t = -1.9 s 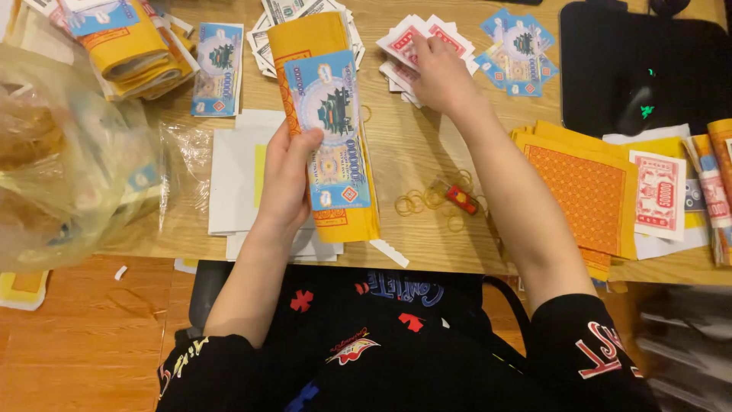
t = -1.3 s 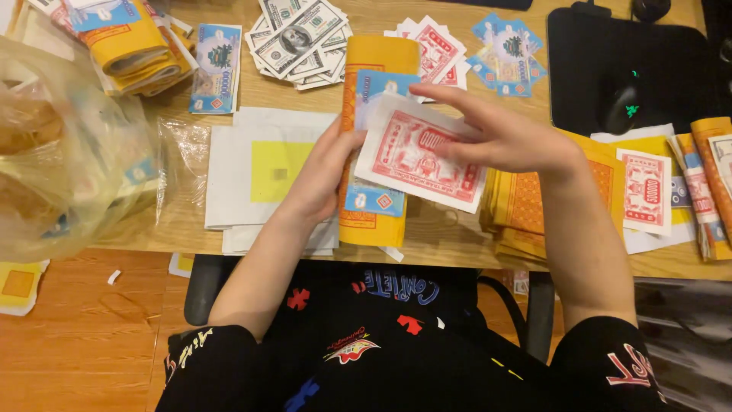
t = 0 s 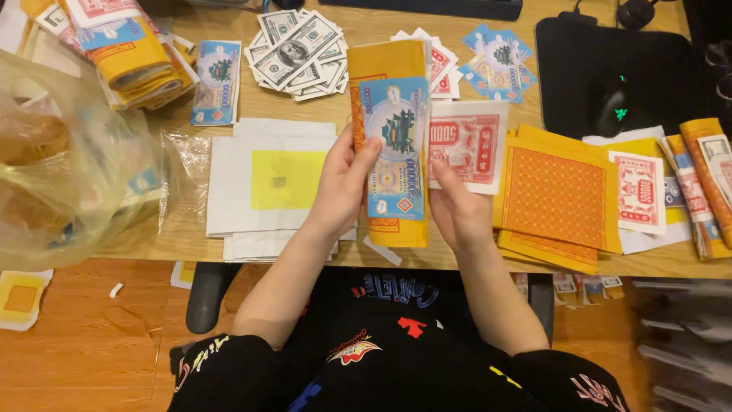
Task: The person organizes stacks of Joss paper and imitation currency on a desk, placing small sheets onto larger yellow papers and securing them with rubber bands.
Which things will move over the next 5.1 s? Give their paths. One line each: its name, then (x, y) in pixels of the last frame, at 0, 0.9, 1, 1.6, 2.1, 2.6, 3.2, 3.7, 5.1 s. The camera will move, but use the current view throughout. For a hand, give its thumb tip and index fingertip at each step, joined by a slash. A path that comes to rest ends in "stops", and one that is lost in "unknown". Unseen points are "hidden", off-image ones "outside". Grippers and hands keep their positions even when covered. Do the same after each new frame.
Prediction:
folded yellow joss paper bundle with blue note: (390, 143) (390, 144) (395, 150) (288, 118) (252, 116) (278, 126) (361, 164) (384, 186) (430, 108)
red and white joss note: (464, 147) (404, 161) (406, 165) (303, 133) (271, 133) (293, 141) (368, 180) (388, 208) hidden
yellow rubber band: (354, 119) (354, 119) (354, 119) (354, 119) (354, 119) (365, 116) (407, 157) hidden hidden
left hand: (375, 140)/(382, 119) (384, 148)/(381, 121) (386, 155)/(383, 128) (273, 124)/(272, 93) (240, 119)/(233, 94) (263, 123)/(265, 103) (353, 159)/(357, 152) (373, 187)/(376, 179) (450, 152)/(444, 155)
right hand: (429, 166)/(456, 122) (403, 223)/(422, 134) (447, 181)/(461, 120) (421, 165)/(415, 159) (366, 137)/(355, 116) (364, 133)/(364, 132) (387, 164)/(386, 155) (430, 187)/(425, 209) (460, 138)/(461, 128)

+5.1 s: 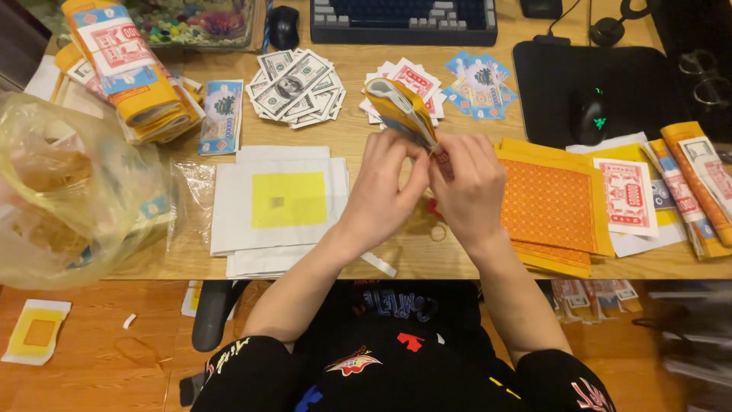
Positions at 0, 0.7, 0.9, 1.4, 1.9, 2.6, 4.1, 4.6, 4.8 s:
folded yellow joss paper bundle with blue note: (406, 124) (490, 134) (481, 128) (445, 122) (556, 131) outside hidden hidden hidden
red and white joss note: hidden (469, 148) (472, 140) (439, 129) (564, 140) outside hidden hidden hidden
yellow joss sheets with orange pattern: (547, 204) (547, 204) (547, 204) (547, 204) (547, 204) (547, 204) (537, 177) stops
left hand: (425, 160)/(421, 164) (410, 127)/(412, 129) (430, 159)/(430, 111) (395, 140)/(394, 104) (381, 179)/(386, 156) (317, 180)/(326, 179) (281, 226)/(304, 188) (277, 238)/(308, 204) (285, 220)/(307, 186)
right hand: (438, 149)/(436, 139) (498, 143)/(513, 139) (491, 123)/(501, 122) (439, 152)/(434, 157) (573, 181)/(583, 166) (716, 196)/outside (548, 225)/(544, 193) (548, 217)/(550, 197) (544, 217)/(544, 196)

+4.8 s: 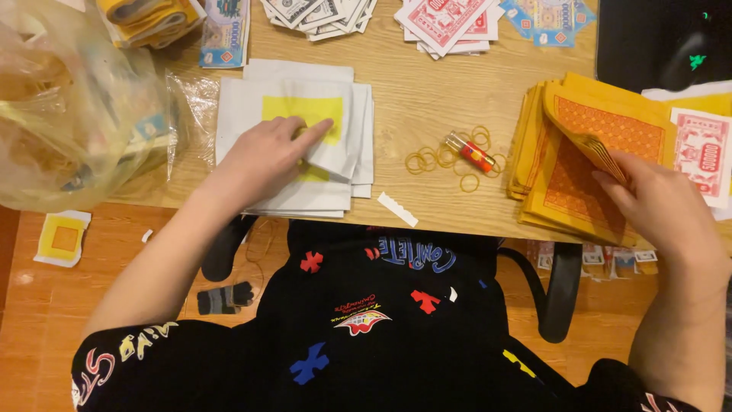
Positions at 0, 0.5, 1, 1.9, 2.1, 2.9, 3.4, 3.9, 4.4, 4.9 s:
white joss sheets with yellow square: (299, 128) (287, 102) (339, 80) (489, 134) (490, 130) (503, 152) (498, 190) (521, 122) (491, 108) (464, 83)
yellow joss sheets with orange pattern: (606, 132) (623, 114) (731, 87) (602, 33) (599, 30) (586, 58) (570, 172) (572, 21) (538, 27) (489, 47)
left hand: (299, 160)/(326, 122) (288, 129)/(292, 69) (337, 66)/(333, 34) (470, 95)/(448, 127) (473, 91)/(451, 125) (473, 134)/(469, 136) (479, 188)/(493, 164) (384, 156)/(404, 83) (424, 108)/(415, 109) (425, 83)/(425, 74)
right hand: (601, 182)/(606, 157) (654, 168)/(642, 127) outside (582, 144)/(568, 116) (582, 149)/(555, 124) (576, 142)/(584, 110) (556, 219)/(553, 133) (616, 106)/(621, 90) (562, 121)/(571, 90) (501, 96)/(517, 69)

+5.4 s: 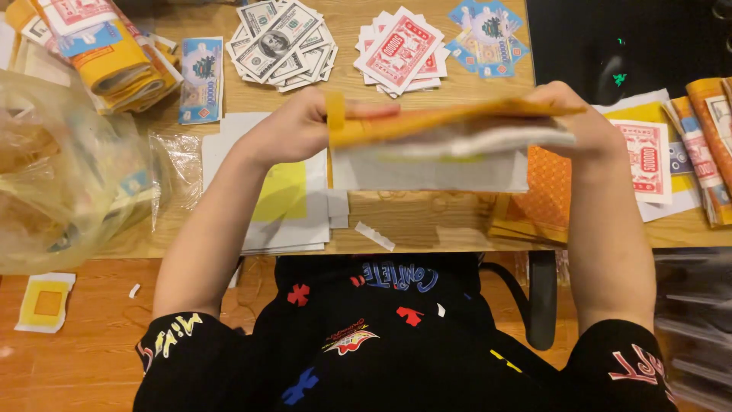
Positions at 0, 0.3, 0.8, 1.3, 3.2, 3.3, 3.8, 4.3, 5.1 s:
white joss sheets with yellow square: (435, 164) (446, 196) (486, 236) hidden hidden hidden hidden hidden hidden
yellow joss sheets with orange pattern: (446, 122) (446, 159) (455, 222) (438, 171) (346, 155) (358, 157) (377, 169) (418, 141) (502, 151)
blue imitation banknote: (491, 38) (491, 38) (491, 38) (491, 38) hidden (435, 31) (375, 171) (419, 151) (506, 157)
imitation hundred-dollar bill: (277, 42) (277, 42) (277, 42) (277, 42) (277, 42) (277, 42) (277, 42) (277, 42) (289, 26)
left hand: (367, 130)/(391, 111) (361, 164)/(383, 148) (423, 190)/(437, 183) (436, 163)/(437, 153) (341, 137)/(347, 132) (348, 132)/(361, 129) (355, 141)/(375, 133) (397, 133)/(402, 110) (279, 51)/(275, 36)
right hand: (516, 134)/(522, 148) (510, 154)/(484, 135) (499, 177)/(467, 181) (433, 109)/(445, 90) unknown

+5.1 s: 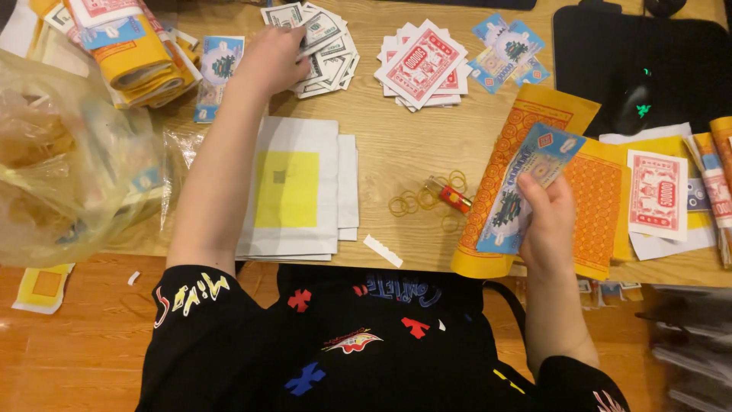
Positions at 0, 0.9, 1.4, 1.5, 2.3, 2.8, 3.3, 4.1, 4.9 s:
yellow joss sheets with orange pattern: (524, 181) (480, 140) (303, 116) (248, 113) (244, 114) (348, 108) (363, 128) (391, 157) (442, 178)
blue imitation banknote: (530, 189) (479, 153) (301, 109) (240, 106) (240, 117) (354, 117) (365, 144) (392, 121) (440, 191)
imitation hundred-dollar bill: (315, 33) (439, 88) hidden hidden hidden hidden hidden hidden hidden
red and white joss note: (421, 63) (421, 63) (421, 63) (421, 63) (416, 65) (431, 96) (457, 141) (402, 168) (443, 196)
left hand: (302, 57)/(299, 42) (440, 125)/(448, 105) (302, 114)/(296, 90) (244, 112)/(236, 89) (240, 120)/(236, 107) (344, 117)/(340, 93) (357, 137)/(345, 95) (373, 158)/(370, 112) (419, 188)/(408, 150)
right hand: (523, 176)/(527, 162) (486, 137)/(504, 102) (466, 140)/(454, 125) (448, 148)/(438, 139) (435, 87)/(423, 54) (409, 124)/(406, 102) (416, 153)/(414, 125) (362, 217)/(404, 122) (438, 175)/(454, 156)

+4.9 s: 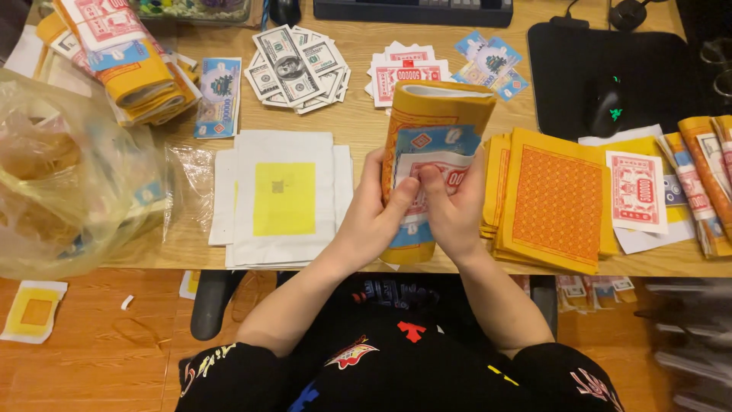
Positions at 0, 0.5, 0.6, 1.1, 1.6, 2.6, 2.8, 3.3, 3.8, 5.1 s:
yellow joss sheets with orange pattern: (431, 172) (403, 182) (349, 163) (254, 134) (318, 159) (401, 199) (391, 165) (416, 133) (408, 140) (686, 175)
blue imitation banknote: (430, 183) (402, 191) (351, 172) (251, 141) (316, 167) (396, 207) (390, 172) (421, 151) hidden (670, 198)
red and white joss note: (432, 187) (404, 193) (357, 175) (266, 142) (328, 169) (400, 212) (394, 177) (429, 167) hidden (701, 152)
yellow rubber band: hidden hidden hidden (416, 191) (425, 170) (443, 197) (464, 162) (440, 163) hidden hidden
left hand: (410, 180)/(398, 147) (385, 179)/(384, 156) (344, 165)/(341, 136) (234, 134)/(237, 109) (305, 148)/(318, 137) (387, 188)/(397, 178) (378, 160)/(384, 143) (433, 167)/(417, 164) (412, 167)/(446, 142) (346, 160)/(348, 136)
right hand: (427, 170)/(441, 151) (432, 165)/(410, 148) (425, 172)/(402, 155) (412, 205)/(410, 196) (426, 180)/(426, 174) (462, 205)/(442, 189) (441, 174)/(445, 140) (431, 147)/(446, 157) (435, 137)/(438, 131) (705, 153)/(698, 147)

